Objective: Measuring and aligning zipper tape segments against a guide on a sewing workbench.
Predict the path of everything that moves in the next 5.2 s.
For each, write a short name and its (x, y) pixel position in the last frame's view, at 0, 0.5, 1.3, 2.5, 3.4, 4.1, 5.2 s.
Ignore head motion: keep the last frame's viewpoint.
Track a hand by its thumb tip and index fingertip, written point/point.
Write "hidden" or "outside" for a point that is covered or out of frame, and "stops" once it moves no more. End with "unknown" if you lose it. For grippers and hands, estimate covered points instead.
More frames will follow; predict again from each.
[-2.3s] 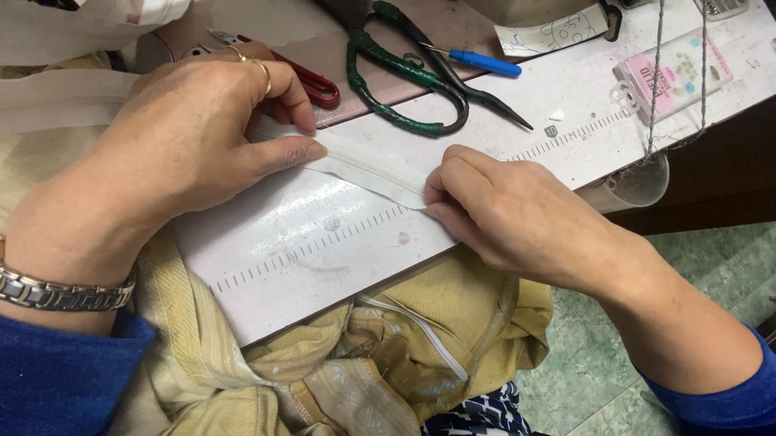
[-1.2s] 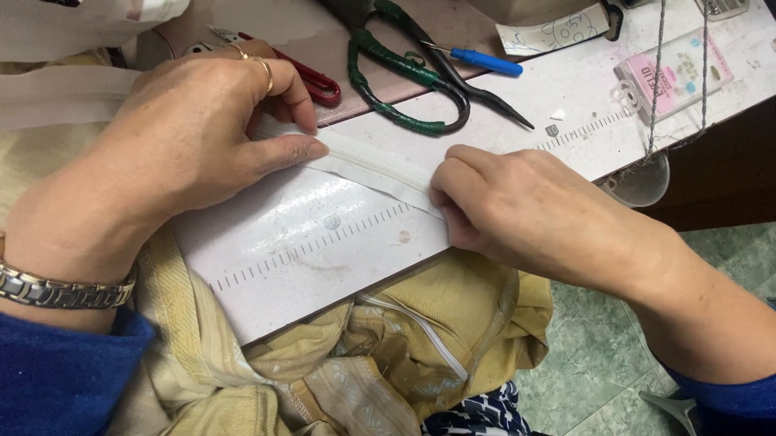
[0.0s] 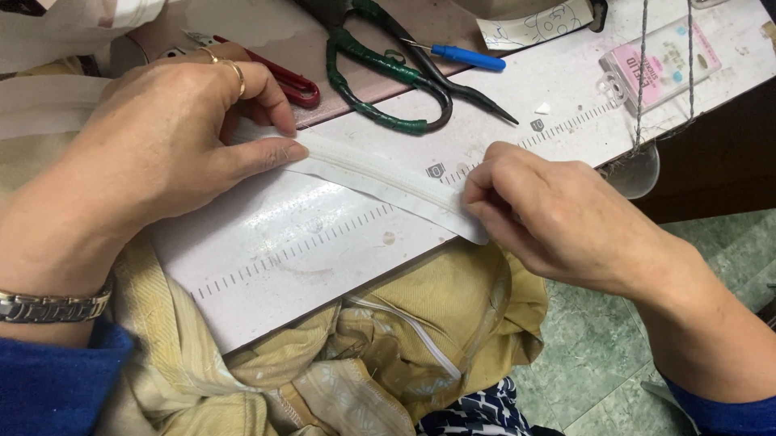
right hand: (473, 209)/(483, 202) (479, 202)/(490, 203) (489, 199)/(503, 197) (450, 222)/(462, 217) (600, 103)/(602, 103) (484, 184)/(491, 195) (497, 223)/(493, 223)

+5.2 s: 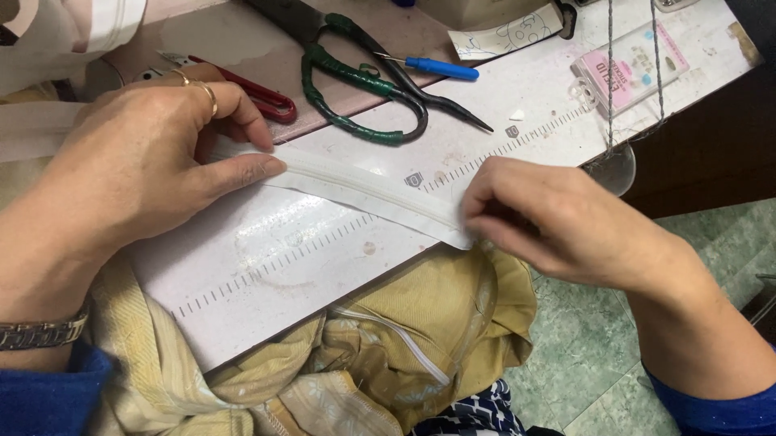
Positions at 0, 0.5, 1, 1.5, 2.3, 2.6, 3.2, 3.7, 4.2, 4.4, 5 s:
white zipper tape: (315, 176) (315, 177) (315, 174) (315, 176) (314, 175) (307, 174) (266, 142) (220, 104) stops
left hand: (275, 169)/(261, 152) (274, 170)/(261, 149) (276, 168)/(260, 148) (275, 169)/(259, 149) (275, 170)/(262, 150) (266, 165)/(251, 153) (415, 218)/(395, 195) (368, 185)/(353, 165) stops
right hand: (475, 228)/(471, 228) (503, 183)/(514, 186) (489, 193)/(493, 195) (605, 83)/(613, 92) (426, 200)/(434, 194) (498, 194)/(498, 197) (479, 205)/(477, 207) (437, 206)/(426, 200) (456, 181)/(461, 184) (429, 205)/(434, 200) (419, 194)/(426, 189)

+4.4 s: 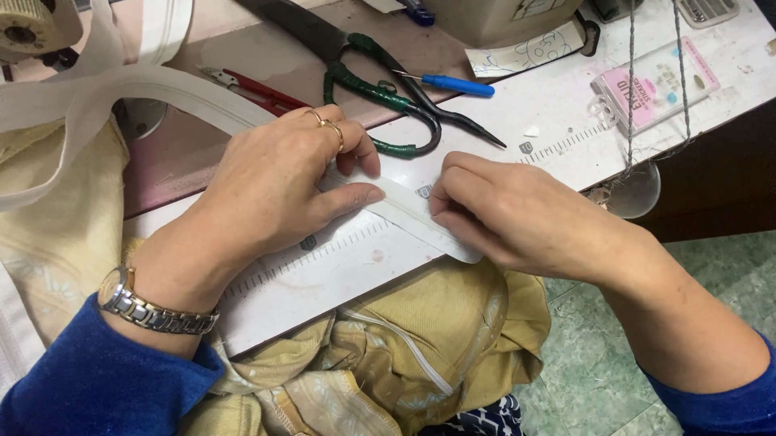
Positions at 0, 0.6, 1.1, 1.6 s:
white zipper tape: (251, 120) (249, 121) (352, 230) (373, 221)
left hand: (377, 194)/(367, 175) (378, 193)/(366, 173) (331, 220)/(321, 210) (349, 208)/(347, 187)
right hand: (437, 217)/(443, 213) (428, 206)/(435, 202) (602, 208)/(598, 209) (670, 204)/(635, 181)

